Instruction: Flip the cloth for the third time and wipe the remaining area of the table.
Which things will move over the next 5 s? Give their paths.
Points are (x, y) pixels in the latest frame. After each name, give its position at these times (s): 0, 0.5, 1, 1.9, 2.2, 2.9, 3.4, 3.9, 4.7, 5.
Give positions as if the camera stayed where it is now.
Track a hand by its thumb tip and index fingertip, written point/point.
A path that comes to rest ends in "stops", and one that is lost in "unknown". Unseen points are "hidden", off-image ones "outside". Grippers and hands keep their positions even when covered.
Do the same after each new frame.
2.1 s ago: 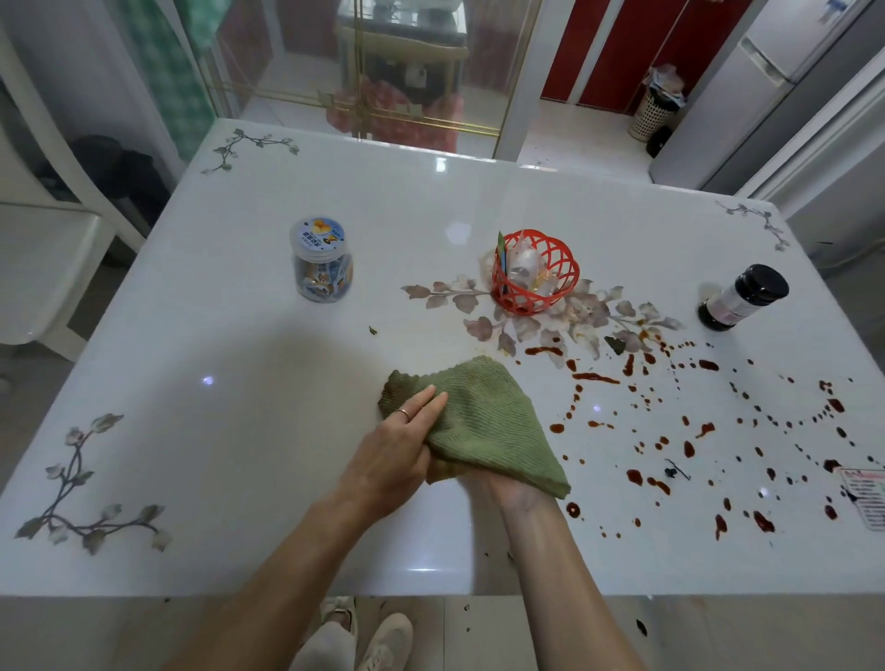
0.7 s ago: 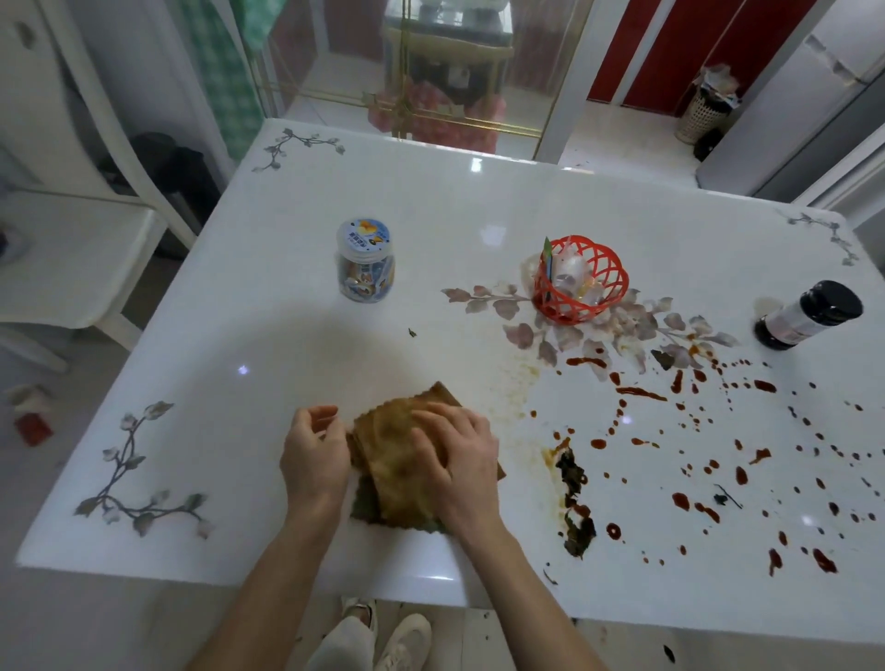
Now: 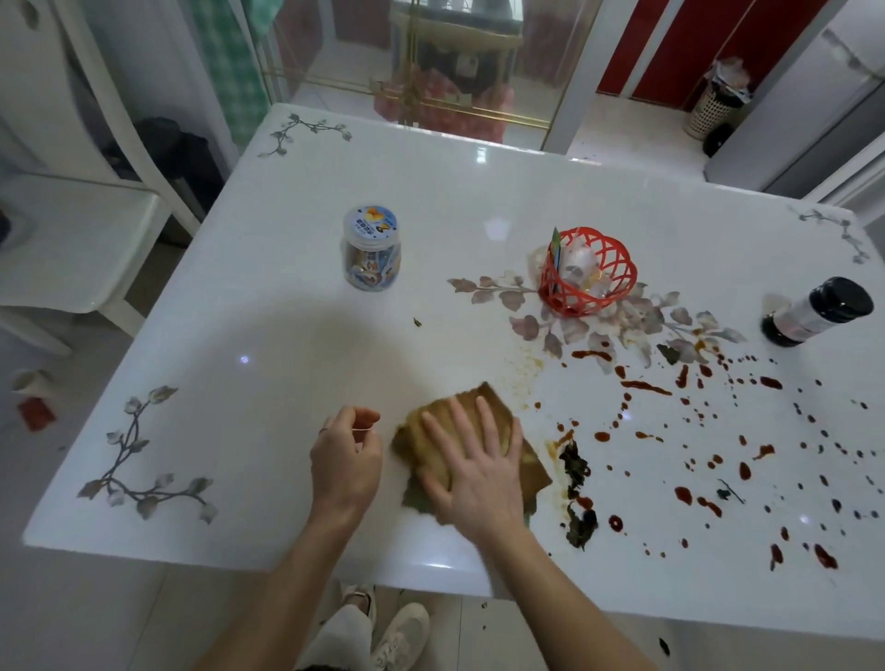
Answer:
green and yellow-brown cleaning cloth: (467, 454) (497, 494) (527, 523) (479, 459) (493, 425) (448, 401) (474, 346) (476, 295) (478, 339) (493, 289)
clump of dark leafy scraps: (574, 465) (576, 468) (597, 470) (622, 477) stops
clump of dark leafy scraps: (581, 526) (587, 526) (623, 536) (637, 541) stops
left hand: (372, 428)/(377, 417) (390, 450)/(400, 441) (402, 468)/(416, 457) (381, 454)/(395, 441) (364, 434)/(379, 420) (351, 372)/(366, 359) (358, 346)/(374, 336) (397, 328)/(412, 314) (414, 329)/(429, 309) (411, 329)/(426, 310)
right hand: (421, 464)/(433, 414) (442, 492)/(466, 440) (473, 535)/(487, 476) (432, 448)/(452, 407) (453, 399)/(482, 370) (406, 403)/(400, 361) (442, 317)/(464, 293) (438, 285)/(452, 266) (435, 334)/(451, 312) (451, 282)/(467, 260)

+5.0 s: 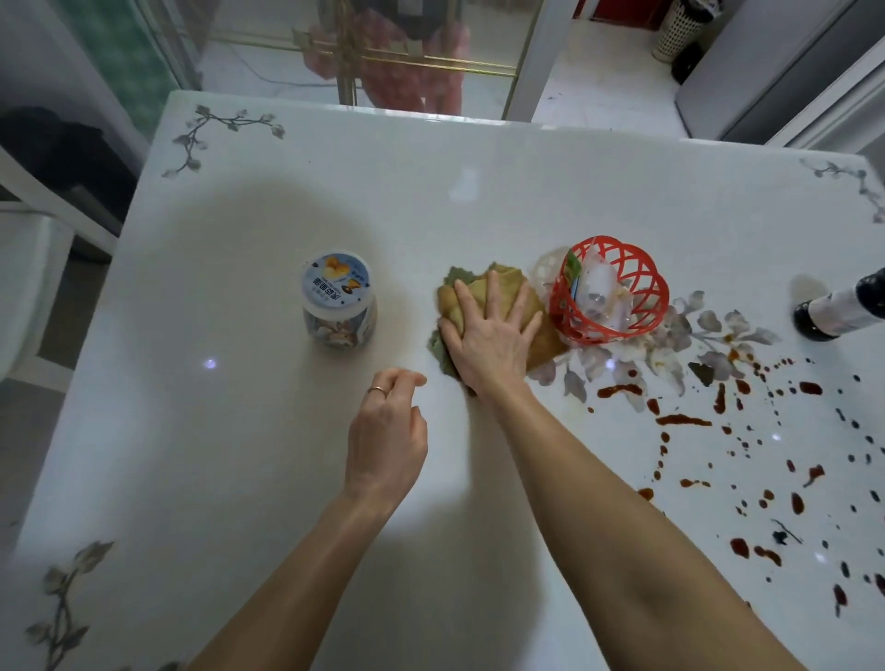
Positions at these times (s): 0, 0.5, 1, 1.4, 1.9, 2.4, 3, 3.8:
green and yellow-brown cleaning cloth: (495, 322) (574, 414) (565, 455) (581, 473) (597, 504) (601, 571) (604, 645) (547, 542)
clump of dark leafy scraps: (699, 617) (699, 617) (699, 617) (699, 617) (699, 617) (699, 617) (711, 643) (754, 631)
left hand: (408, 409)/(423, 380) (448, 424)/(464, 400) (475, 459)/(490, 430) (459, 511)/(471, 469) (472, 570)/(478, 512) (482, 633)/(484, 569) (512, 661)/(520, 601) (424, 604)/(431, 552)
right hand: (444, 321)/(458, 287) (530, 399)/(560, 372) (516, 454)/(538, 411) (530, 474)/(549, 425) (544, 498)/(568, 451) (538, 570)/(560, 509) outside/(548, 608) (486, 566)/(489, 503)

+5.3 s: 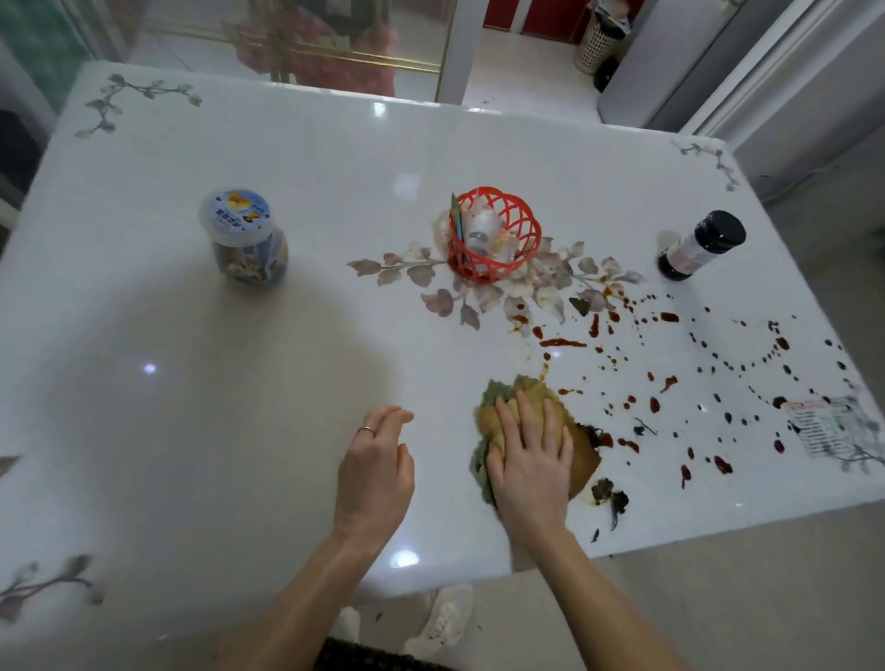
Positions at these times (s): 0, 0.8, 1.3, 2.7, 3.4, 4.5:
green and yellow-brown cleaning cloth: (534, 440) (590, 450) (506, 497) (659, 466) (570, 490) (637, 444)
clump of dark leafy scraps: (593, 437) (652, 435) (652, 434) (705, 435) stops
clump of dark leafy scraps: (611, 497) (650, 501) (652, 499) (719, 495) (720, 485) (720, 485)
left hand: (396, 448)/(410, 418) (470, 487)/(469, 441) (444, 497)/(442, 458) (496, 491)/(488, 432) (491, 490)/(489, 430) (487, 490)/(489, 427)
right hand: (493, 443)/(505, 403) (551, 455)/(547, 424) (457, 526)/(457, 477) (619, 465)/(615, 435) (524, 510)/(531, 458) (598, 456)/(596, 416)

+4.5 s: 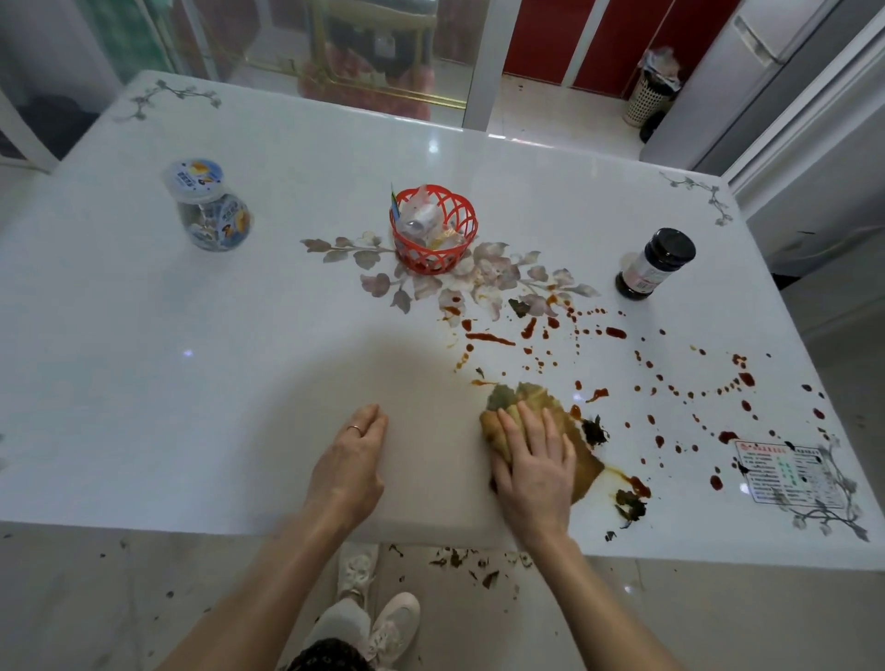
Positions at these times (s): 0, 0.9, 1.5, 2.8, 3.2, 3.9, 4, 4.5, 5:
green and yellow-brown cleaning cloth: (538, 443) (482, 402) (495, 409) (497, 398) (500, 339) (495, 325) (484, 320) (491, 300) (485, 324)
small dark green leaf: (519, 307) (519, 307) (519, 307) (519, 307) (525, 307) (536, 308) (535, 308) (535, 298) (555, 277)
left hand: (363, 453)/(381, 395) (370, 415)/(381, 379) (379, 407)/(387, 361) (375, 397)/(388, 361) (362, 403)/(385, 377) (388, 340)/(407, 325) (393, 335)/(411, 320) (402, 311)/(418, 294) (413, 313)/(430, 293)
right hand: (494, 448)/(503, 409) (438, 420)/(449, 379) (451, 419)/(465, 381) (449, 403)/(472, 364) (461, 336)/(477, 305) (454, 320)/(470, 293) (442, 319)/(454, 297) (451, 298)/(464, 276) (442, 324)/(459, 303)

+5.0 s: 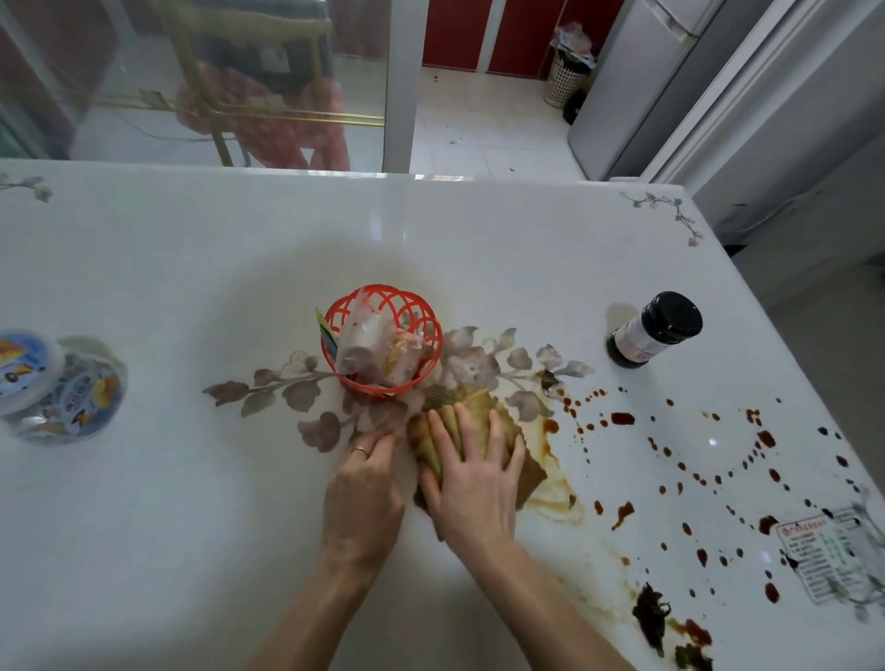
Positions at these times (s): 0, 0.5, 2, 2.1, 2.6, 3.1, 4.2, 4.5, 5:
green and yellow-brown cleaning cloth: (473, 454) (528, 393) (553, 468) (562, 487) (597, 515) (575, 568) (595, 616) (602, 656) (687, 628)
clump of dark leafy scraps: (651, 616) (651, 616) (651, 616) (651, 616) (651, 616) (649, 644) outside outside outside
small dark green leaf: (548, 379) (582, 382) (624, 393) stops
left hand: (381, 476)/(397, 437) (405, 471)/(423, 427) (424, 471)/(437, 421) (423, 471)/(438, 417) (414, 496)/(433, 444) (453, 550)/(471, 492) outside/(499, 596) outside/(485, 639) outside/(493, 642)
right hand: (420, 470)/(434, 425) (482, 375)/(521, 346) (505, 440)/(551, 409) (514, 472)/(554, 431) (551, 501)/(576, 459) (520, 560)/(549, 505) (545, 649)/(549, 565) outside/(528, 600) (639, 666)/(623, 593)

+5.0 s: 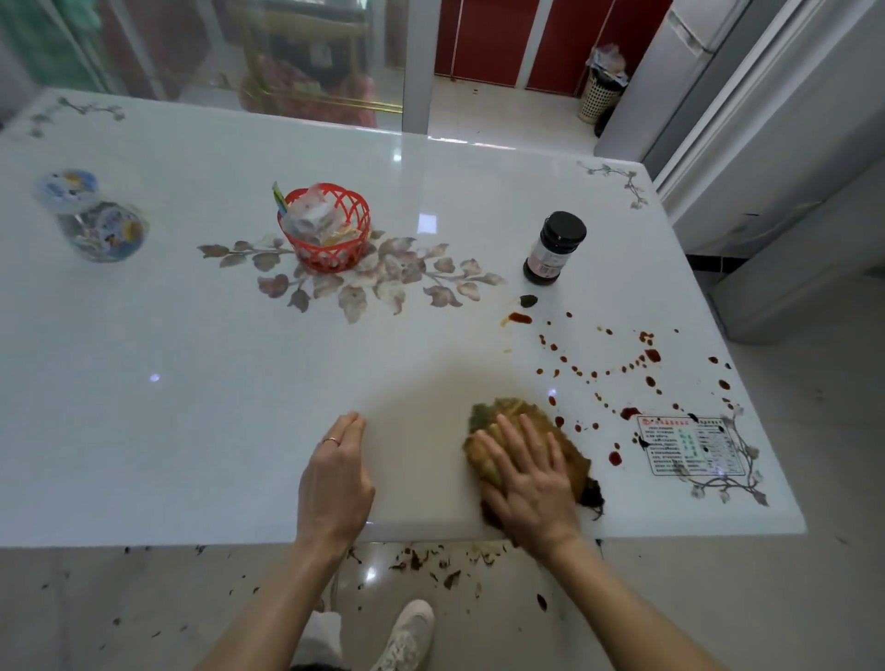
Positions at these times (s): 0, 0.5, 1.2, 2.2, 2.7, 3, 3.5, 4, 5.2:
green and yellow-brown cleaning cloth: (526, 461) (552, 452) (554, 475) (494, 416) (530, 411) (487, 402) (532, 428) (516, 431) (585, 419)
clump of dark leafy scraps: (590, 495) (616, 500) (648, 498) stops
left hand: (341, 465)/(356, 420) (373, 463)/(388, 420) (419, 464)/(432, 418) (408, 439)/(420, 399) (401, 424)/(413, 387) (424, 413)/(428, 382) (401, 420)/(414, 380) (412, 433)/(424, 387) (406, 418)/(426, 373)
right hand: (480, 480)/(483, 433) (508, 465)/(509, 422) (507, 497)/(508, 450) (449, 424)/(446, 394) (476, 407)/(492, 375) (436, 412)/(442, 374) (484, 437)/(494, 395) (475, 461)/(473, 409) (546, 424)/(557, 388)

